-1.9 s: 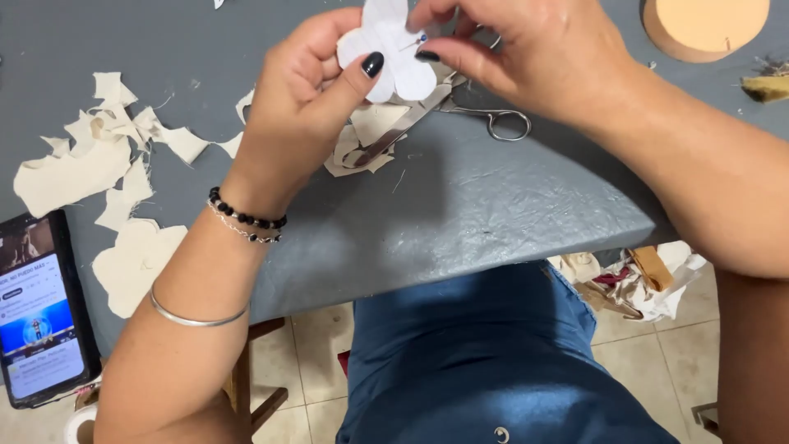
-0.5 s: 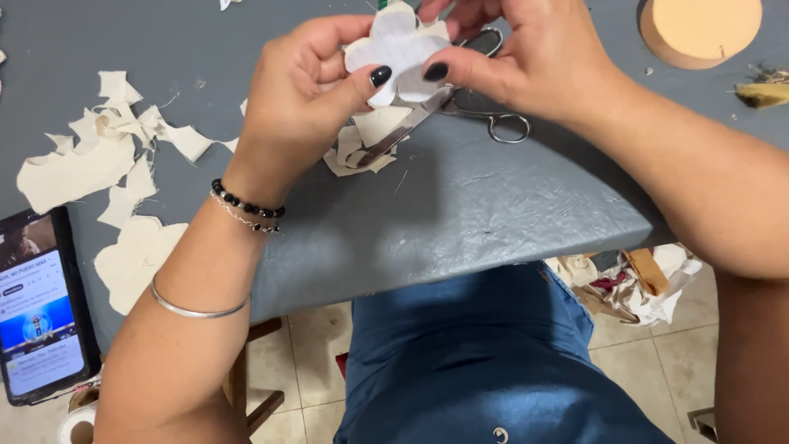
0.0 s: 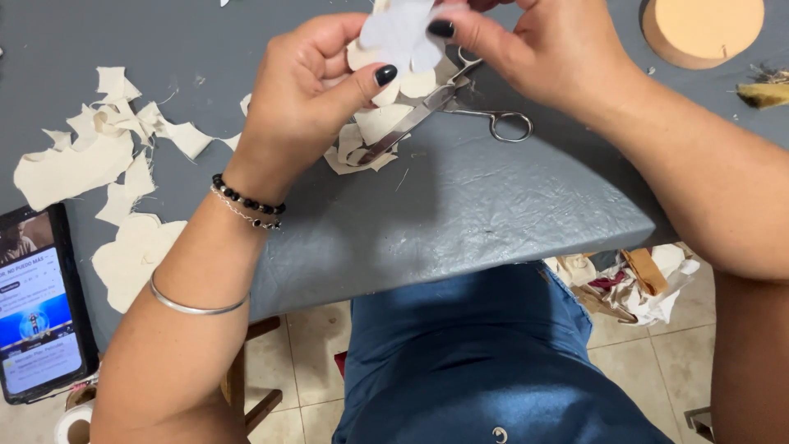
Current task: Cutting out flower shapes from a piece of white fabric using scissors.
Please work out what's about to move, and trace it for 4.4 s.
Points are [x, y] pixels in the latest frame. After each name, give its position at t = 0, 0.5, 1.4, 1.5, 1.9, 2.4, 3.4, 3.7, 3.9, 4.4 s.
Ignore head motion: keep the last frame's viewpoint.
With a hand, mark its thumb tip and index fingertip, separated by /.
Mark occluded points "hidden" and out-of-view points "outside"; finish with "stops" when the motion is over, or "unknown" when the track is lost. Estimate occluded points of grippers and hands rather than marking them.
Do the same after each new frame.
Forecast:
cream fabric flower: [388, 68] [365, 29] [394, 75] [394, 80] [404, 91] [412, 81] [396, 78] [413, 69] [412, 63] [407, 56]
left hand: [389, 72]/[393, 30] [354, 24]/[362, 0] [399, 74]/[387, 56] [402, 71]/[389, 63] [415, 83]/[391, 34] [397, 93]/outside [385, 60]/[396, 61] [388, 52]/[411, 65] [388, 49]/[409, 62] [382, 49]/[404, 62]

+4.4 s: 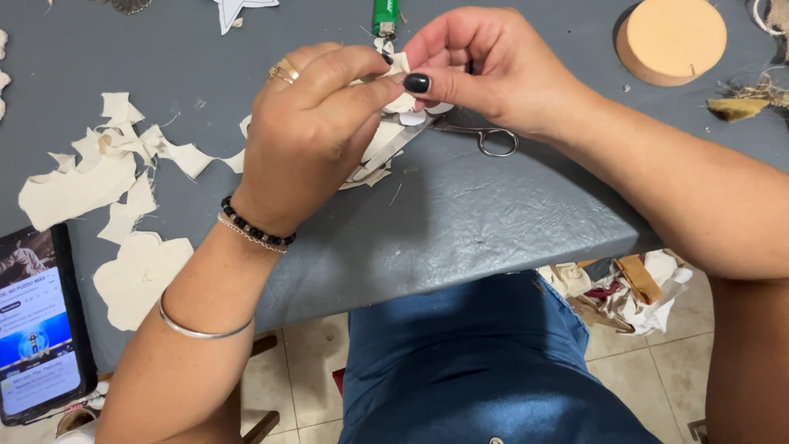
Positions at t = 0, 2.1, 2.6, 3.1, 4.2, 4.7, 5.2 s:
cream fabric flower: [397, 81] [355, 73] [324, 54] [286, 32] [338, 45] [347, 50] [346, 52]
metal scissors: [432, 122] [422, 118] [450, 107] outside [400, 57] stops
left hand: [373, 76]/[394, 87] [340, 60]/[303, 97] [278, 40]/[292, 63] [273, 12]/[287, 33] [342, 73]/[351, 50] [359, 67]/[360, 61] [348, 68]/[360, 53]
right hand: [412, 85]/[404, 64] [482, 87]/[434, 66] [505, 48]/[477, 42] outside [410, 150]/[437, 62] [410, 151]/[450, 63] [409, 156]/[452, 77]

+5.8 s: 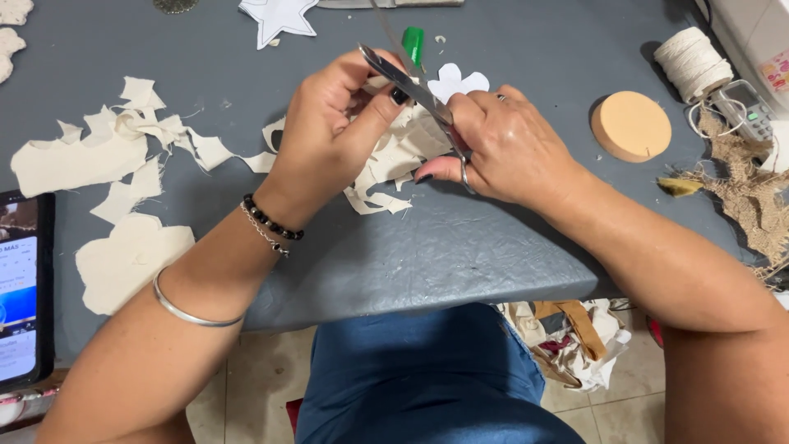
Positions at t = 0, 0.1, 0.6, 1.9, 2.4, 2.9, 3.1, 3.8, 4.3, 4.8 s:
cream fabric flower: [387, 84] [387, 87] [384, 97] [340, 26] [406, 70] [432, 103] [424, 98] [424, 109] [432, 107] [413, 111]
metal scissors: [432, 104] [433, 105] [427, 113] [443, 137] [419, 170] stops
left hand: [400, 92]/[408, 84] [398, 98]/[407, 91] [392, 106]/[406, 97] [336, 21]/outside [394, 79]/[403, 32] [408, 105]/[420, 54] [410, 121]/[415, 57] [411, 122]/[419, 75] [416, 120]/[420, 77] [402, 97]/[407, 58]
right hand: [422, 179]/[469, 128] [424, 180]/[466, 122] [415, 179]/[468, 128] [495, 203]/[460, 133] [456, 117]/[461, 93] [432, 146]/[436, 105] [439, 125]/[435, 104] [455, 98]/[451, 85] [454, 98]/[453, 68] [453, 99]/[455, 61]

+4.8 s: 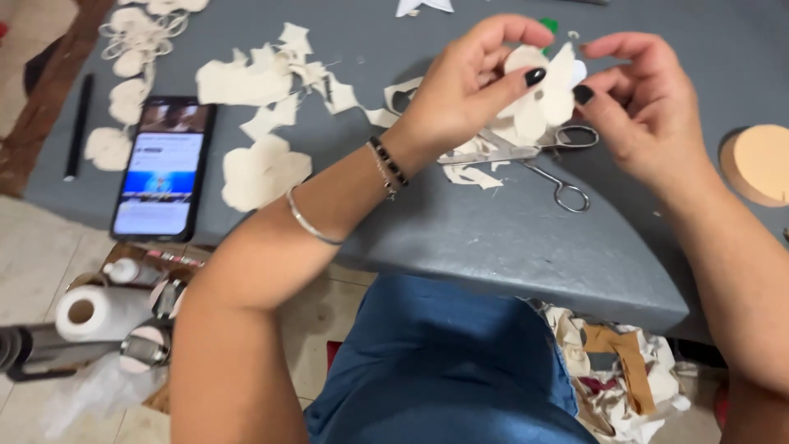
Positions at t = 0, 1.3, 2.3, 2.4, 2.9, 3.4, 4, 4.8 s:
cream fabric flower: [540, 91] [281, 183] stops
long jagged fabric scrap strip: [314, 76] [314, 76] [332, 83] [298, 51] [275, 74] [226, 52] [283, 63] [287, 59]
wide cream fabric scrap: [244, 81] [244, 81] [244, 81] [244, 81] [239, 85] [235, 89] [247, 85] [266, 80]
curved cream fabric scrap: [399, 91] [399, 91] [399, 91] [399, 91] [399, 91] [399, 91] [399, 91] [408, 124]
left hand: [529, 78]/[547, 40] [299, 229]/[291, 155] [314, 63]/[313, 61] [289, 51]/[285, 50] [277, 102]/[238, 88] [221, 59]/[221, 71] [247, 83]/[247, 79] [403, 134]/[422, 121]
right hand: [579, 90]/[593, 53] [530, 156]/[528, 130] [568, 110]/[569, 85] [566, 111]/[569, 87] [559, 119]/[560, 91] [555, 120]/[552, 94] [554, 126]/[550, 102] [575, 145]/[571, 113]

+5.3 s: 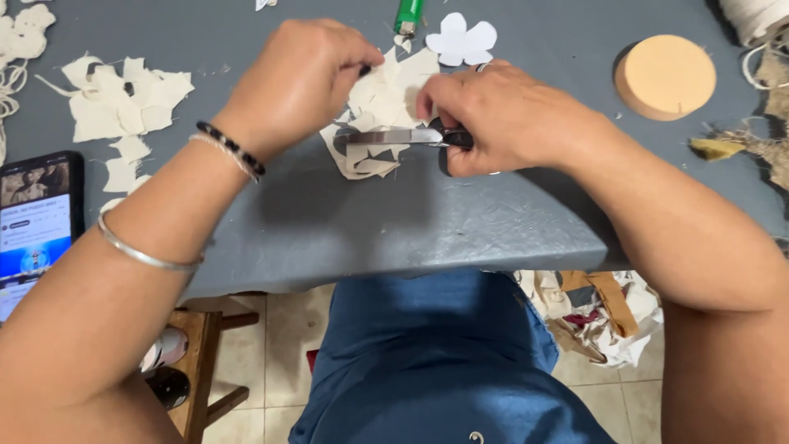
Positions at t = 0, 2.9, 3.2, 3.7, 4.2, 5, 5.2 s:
metal scissors: [425, 136] hidden [416, 92] [431, 126] [453, 63] [504, 28] [475, 34]
rectangular cream fabric piece: [415, 84] [415, 84] [415, 84] [415, 84] [415, 84] [389, 67] [388, 80]
ragged cream fabric offcut: [378, 92] [353, 101] [357, 97] [314, 97] [228, 104] stops
left hand: [346, 63]/[379, 64] [322, 105]/[334, 77] [341, 102]/[365, 90] [281, 92]/[288, 94] [359, 116]/[346, 86] [387, 64]/[394, 49] [358, 75]/[364, 57]

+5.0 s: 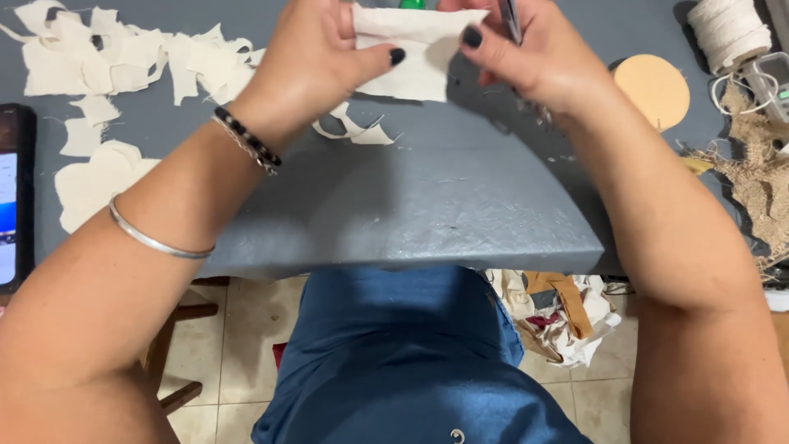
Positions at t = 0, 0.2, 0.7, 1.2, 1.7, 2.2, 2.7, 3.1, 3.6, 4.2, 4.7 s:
cream fabric flower: [101, 180] [101, 180] [125, 197] [123, 192] [124, 192] [263, 140] [474, 62] [441, 26] [434, 30] [421, 47] [418, 47]
metal scissors: [514, 31] [484, 34] [507, 37] [529, 40] [522, 34] [527, 28] [509, 26] [508, 15] [513, 16] [509, 13] [516, 16]
rectangular cream fabric piece: [409, 53] [410, 66] [431, 51] [428, 51] [423, 56] [430, 55] [437, 18] [470, 17] [437, 16] [422, 20] [415, 12]
left hand: [397, 52]/[406, 38] [370, 59]/[377, 41] [113, 227]/[116, 184] [129, 227]/[126, 229] [115, 221]/[137, 210] [6, 137]/[11, 159] [441, 74]/[434, 82] [422, 59]/[430, 64] [407, 56]/[426, 54] [399, 51]/outside [391, 36]/outside
right hand: [457, 41]/[451, 22] [454, 51]/[457, 34] [484, 20]/[481, 4] [477, 26]/[481, 13] [472, 33]/[476, 2] [479, 30]/[490, 36] [469, 48]/[481, 62] [475, 53]/[487, 67] [473, 46]/[486, 60] [469, 23]/[464, 59] [456, 53]/[462, 47]

